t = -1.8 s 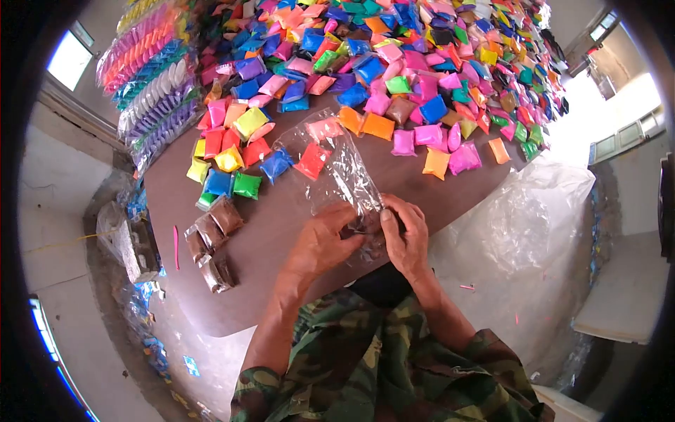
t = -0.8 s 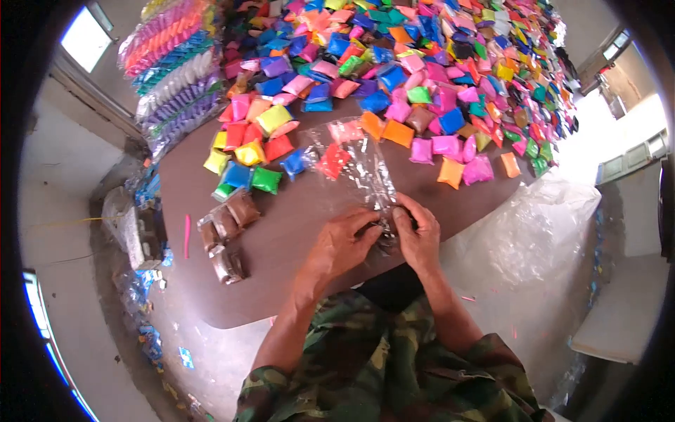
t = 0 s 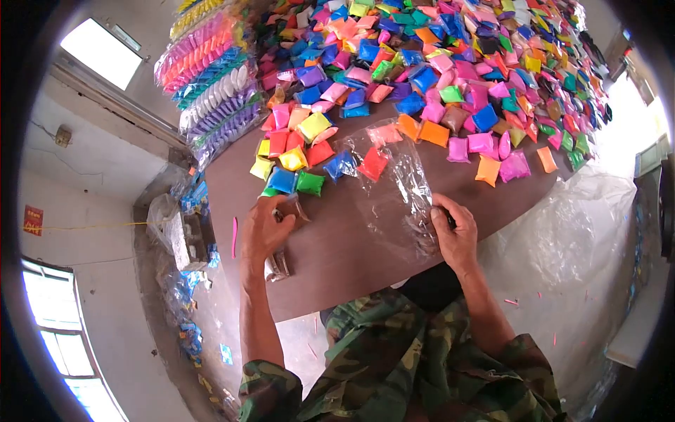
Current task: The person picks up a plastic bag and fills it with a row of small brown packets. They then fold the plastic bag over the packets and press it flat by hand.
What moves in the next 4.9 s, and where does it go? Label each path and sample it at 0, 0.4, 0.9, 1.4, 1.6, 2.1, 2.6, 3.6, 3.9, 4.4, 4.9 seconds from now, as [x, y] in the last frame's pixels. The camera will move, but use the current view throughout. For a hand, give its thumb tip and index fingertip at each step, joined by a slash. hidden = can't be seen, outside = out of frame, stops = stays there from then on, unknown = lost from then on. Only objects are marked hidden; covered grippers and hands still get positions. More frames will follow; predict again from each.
clear plastic bag: [392, 192] [394, 193] [392, 194] [394, 192] [395, 192] [394, 192] [395, 192] [402, 187] [406, 184] [411, 181] [413, 184]
pair of brown packets: [294, 211] [297, 214] [301, 224] [328, 234] [321, 239] [318, 249] [313, 239] [402, 199] [411, 199] [424, 202] [426, 211]
left hand: [289, 217]/[283, 198] [294, 222]/[287, 196] [301, 237]/[295, 210] [323, 247]/[319, 222] [321, 254]/[314, 228] [321, 261]/[309, 233] [317, 249]/[306, 230] [403, 208]/[399, 184] [413, 207]/[412, 183] [418, 209]/[419, 187] [410, 206]/[402, 182]
right hand: [433, 212]/[435, 197] [434, 213]/[436, 197] [433, 213]/[436, 198] [433, 212]/[435, 197] [434, 213]/[436, 198] [434, 212]/[436, 198] [434, 213]/[436, 198] [434, 214]/[438, 196] [431, 216]/[441, 189] [440, 193]/[438, 177] [438, 196]/[437, 181]

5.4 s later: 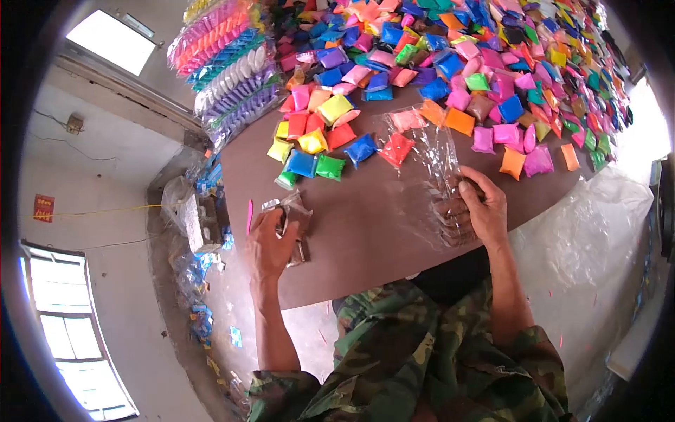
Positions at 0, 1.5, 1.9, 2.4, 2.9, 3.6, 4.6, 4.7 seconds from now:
clear plastic bag: [430, 181] [433, 183] [436, 176] [436, 176] [445, 179] [450, 182] [398, 216] [398, 216]
bunch of brown packets: [459, 229] [460, 231] [456, 231] [458, 232] [465, 228] [468, 235] [433, 265] [434, 265]
pair of brown packets: [451, 203] [451, 206] [448, 208] [451, 210] [458, 207] [461, 214] [420, 244] [421, 245]
small brown packet: [297, 255] [293, 270] [388, 185] [428, 173] [444, 176] [450, 184] [405, 221] [405, 221]
left hand: [292, 225]/[278, 209] [292, 272]/[283, 259] [385, 190]/[377, 167] [427, 185]/[427, 162] [429, 182]/[435, 161] [437, 182]/[436, 163] [290, 252]/[279, 245] [292, 253]/[278, 244]
right hand: [462, 185]/[460, 171] [461, 186]/[461, 173] [461, 186]/[461, 173] [464, 185]/[466, 167] [460, 169]/[462, 149] [459, 175]/[462, 156] [413, 203]/[415, 187] [412, 202]/[415, 186]

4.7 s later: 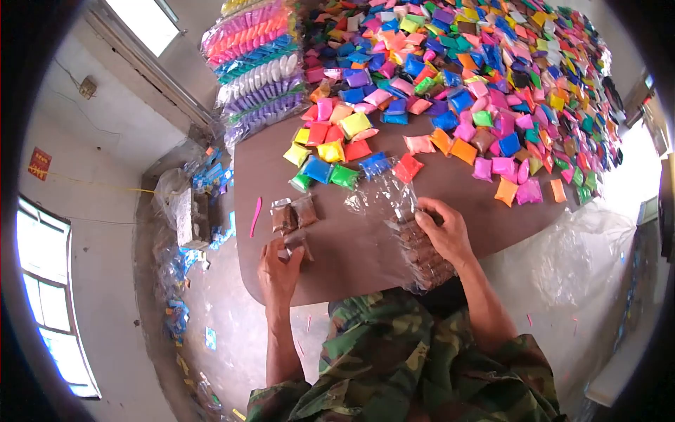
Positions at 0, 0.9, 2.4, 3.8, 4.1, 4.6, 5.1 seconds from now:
small brown packet: [297, 248] [329, 261] [331, 267] [397, 212] [402, 209] [406, 213] [412, 219]
small brown packet: [305, 211] [322, 220] [330, 258] [389, 205] [394, 200] [399, 203] [406, 206]
left hand: [297, 251]/[284, 242] [332, 237]/[325, 219] [330, 270]/[328, 248] [395, 215]/[391, 195] [393, 220]/[388, 197] [400, 217]/[392, 196] [397, 210]/[393, 198]
right hand: [419, 215]/[421, 202] [422, 215]/[422, 205] [427, 214]/[425, 205] [420, 200]/[418, 187] [416, 202]/[416, 189] [419, 201]/[420, 189] [419, 188]/[419, 179]

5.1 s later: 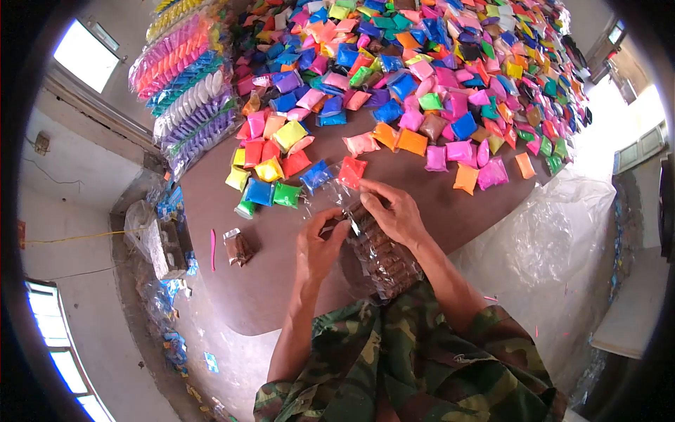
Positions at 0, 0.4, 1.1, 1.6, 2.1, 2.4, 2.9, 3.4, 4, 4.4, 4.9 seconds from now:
clear plastic bag: [369, 241] [373, 241] [369, 236] [371, 237] [371, 237] [371, 242] [368, 240] [370, 234] [371, 235] [373, 238] [338, 248]
bunch of brown packets: [398, 283] [397, 282] [397, 281] [397, 282] [397, 283] [397, 284] [397, 283] [394, 283] [392, 284] [391, 286] [319, 294]
small brown packet: [237, 247] [237, 247] [237, 247] [241, 249] [247, 263] [262, 270] [328, 201] [349, 195] [359, 195] [358, 201] [354, 212]
left hand: [345, 224]/[339, 211] [347, 222]/[345, 208] [333, 230]/[325, 216] [232, 248]/[225, 235] [241, 257]/[235, 247] [256, 272]/[251, 260] [321, 211]/[314, 198] [341, 206]/[339, 191] [343, 208]/[339, 188] [360, 302]/[348, 286] [284, 291]/[287, 286]
right hand: [364, 198]/[364, 185] [369, 192]/[365, 180] [366, 198]/[370, 178] [370, 195]/[373, 177] [369, 196]/[372, 179] [370, 195]/[372, 178] [369, 194]/[370, 179] [363, 199]/[370, 176] [362, 201]/[371, 173] [364, 199]/[370, 173] [378, 226]/[387, 208]

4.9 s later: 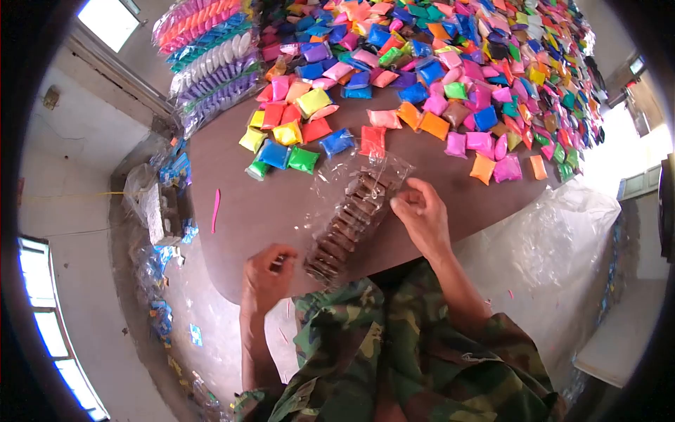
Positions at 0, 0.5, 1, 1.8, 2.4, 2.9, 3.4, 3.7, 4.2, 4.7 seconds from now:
clear plastic bag: [350, 219] [330, 219] [337, 218] [340, 215] [336, 220] [341, 222] [344, 225] stops
bunch of brown packets: [325, 266] [298, 256] [305, 256] [302, 250] [298, 252] [307, 259] [307, 270] [307, 272] stops
small brown packet: [371, 185] [369, 187] [374, 188] [380, 189] [382, 193] [382, 193] [383, 192] [382, 192] [388, 190] [388, 191]
left hand: [289, 258]/[292, 252] [304, 273]/[275, 251] [293, 268]/[287, 253] [295, 275]/[282, 250] [291, 270]/[270, 243] [294, 249]/[290, 247] [312, 240]/[311, 228] [328, 237]/[324, 217] [332, 231]/[331, 209] [349, 229]/[344, 205]
right hand: [395, 200]/[405, 185] [411, 178]/[418, 159] [405, 178]/[406, 171] [403, 182]/[402, 174] [399, 184]/[398, 175] [396, 186]/[396, 176] stops

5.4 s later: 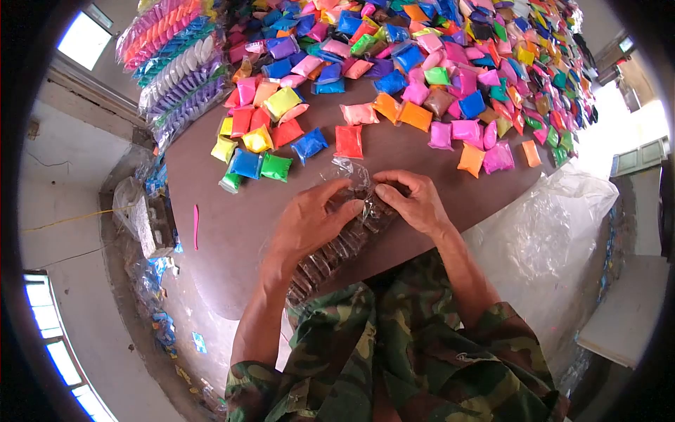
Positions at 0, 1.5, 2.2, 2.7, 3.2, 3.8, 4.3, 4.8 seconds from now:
left hand: [355, 208]/[347, 183] [371, 209]/[372, 189] [355, 232]/[347, 201] [339, 245]/[333, 215] [325, 265]/[322, 236] [311, 272]/[309, 253] [296, 282]/[291, 260] [290, 272]/[284, 262]
right hand: [378, 189]/[376, 179] [394, 194]/[391, 184] [394, 192]/[390, 184] [394, 191]/[391, 185] [393, 191]/[389, 184] [392, 190]/[390, 183] [392, 190]/[389, 183] [404, 189]/[401, 182]

